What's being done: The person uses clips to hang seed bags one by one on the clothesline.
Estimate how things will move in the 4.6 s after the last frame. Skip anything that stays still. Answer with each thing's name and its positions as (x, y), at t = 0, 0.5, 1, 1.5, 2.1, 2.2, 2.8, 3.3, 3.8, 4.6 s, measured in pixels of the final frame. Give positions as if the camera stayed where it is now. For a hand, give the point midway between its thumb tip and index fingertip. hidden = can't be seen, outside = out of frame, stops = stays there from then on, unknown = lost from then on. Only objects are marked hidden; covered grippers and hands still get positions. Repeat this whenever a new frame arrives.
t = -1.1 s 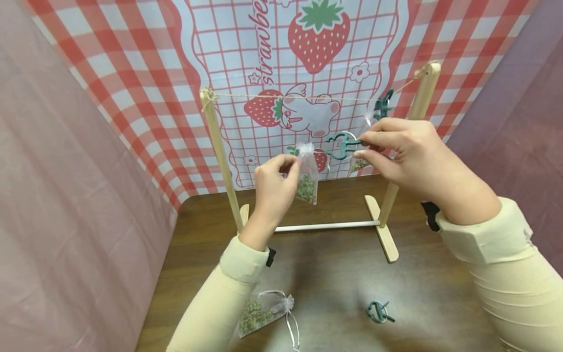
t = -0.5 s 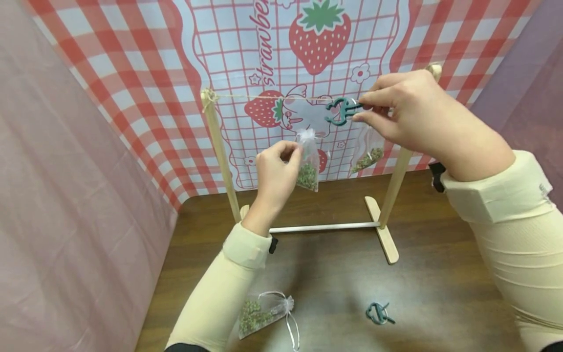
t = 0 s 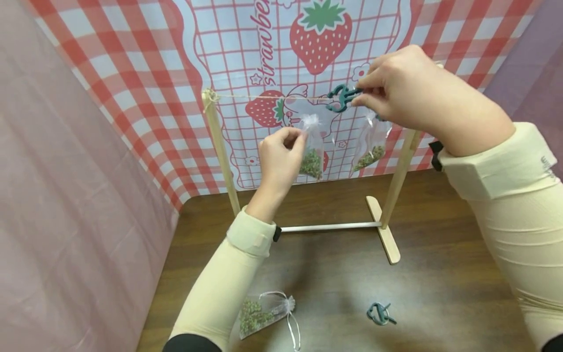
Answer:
sheer white seed bag: (311, 149) (313, 144) (314, 141) (319, 141) (321, 144) (321, 145) (327, 151) stops
green plastic clip: (343, 98) (342, 95) (339, 102) (334, 108) (331, 110) (331, 111) (329, 121) stops
left hand: (310, 135) (312, 129) (314, 126) (321, 127) (323, 130) (324, 130) (328, 140) (328, 141) (318, 146) (307, 171)
right hand: (361, 100) (358, 98) (351, 102) (346, 108) (346, 113) (346, 116) (340, 121) (339, 120) (346, 119) (362, 161)

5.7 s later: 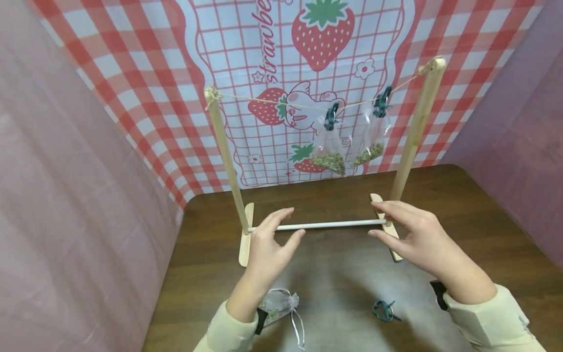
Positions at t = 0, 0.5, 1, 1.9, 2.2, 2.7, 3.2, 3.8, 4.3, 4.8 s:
green plastic clip: (384, 311) (384, 311) (384, 311) (380, 307) (376, 304) (372, 304) (372, 304) (355, 293) (334, 286) (326, 285)
left hand: (305, 219) (303, 238) (310, 250) (316, 257) (316, 257) (316, 259) (314, 260) (320, 265) (333, 277) (335, 283)
right hand: (375, 219) (370, 246) (372, 260) (381, 304) (376, 305) (379, 305) (384, 307) (366, 294) (347, 286) (339, 285)

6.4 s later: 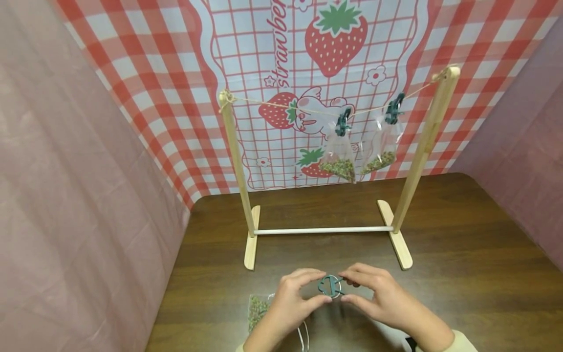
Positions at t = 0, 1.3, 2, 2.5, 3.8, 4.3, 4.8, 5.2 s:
sheer white seed bag: (259, 312) (259, 312) (259, 312) (259, 312) (259, 312) (278, 318) (280, 316) (282, 309)
left hand: (334, 285) (329, 286) (328, 288) (327, 288) (296, 290) (295, 300) (294, 301) (294, 290)

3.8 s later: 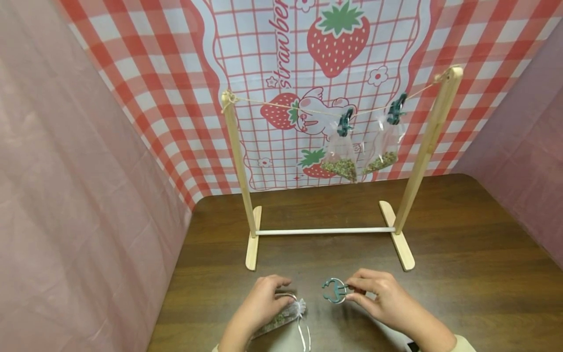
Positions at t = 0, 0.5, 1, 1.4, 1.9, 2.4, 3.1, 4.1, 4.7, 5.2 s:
sheer white seed bag: (280, 318) (280, 318) (282, 316) (285, 308) (289, 282) (295, 266) (288, 244) (286, 213) (285, 190) (285, 171)
green plastic clip: (336, 290) (336, 290) (337, 290) (338, 286) (341, 270) (340, 256) (337, 229) (326, 185) (319, 149) (317, 120)
left hand: (298, 290) (296, 301) (296, 302) (295, 291) (295, 268) (295, 252) (288, 231) (284, 199) (283, 175) (283, 154)
right hand: (348, 292) (348, 292) (349, 292) (349, 288) (352, 273) (352, 260) (351, 233) (342, 190) (336, 151) (335, 123)

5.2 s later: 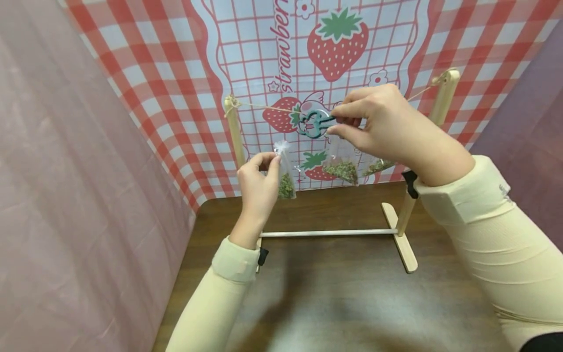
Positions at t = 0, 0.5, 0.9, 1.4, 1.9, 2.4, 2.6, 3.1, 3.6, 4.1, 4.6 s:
sheer white seed bag: (285, 172) (284, 160) (285, 154) (286, 147) (288, 146) (290, 146) (291, 147) (290, 150) (292, 156) (297, 158) (302, 157)
green plastic clip: (317, 123) (315, 109) (310, 105) (308, 106) (307, 111) (303, 114) (302, 114) (298, 117) (296, 124) stops
left hand: (285, 157) (283, 144) (284, 138) (283, 131) (285, 130) (290, 131) (290, 130) (289, 131) (289, 141) stops
right hand: (334, 125) (332, 111) (328, 111) (322, 108) (319, 113) (317, 114) (315, 115) (310, 121) (308, 128) (305, 123) (322, 119)

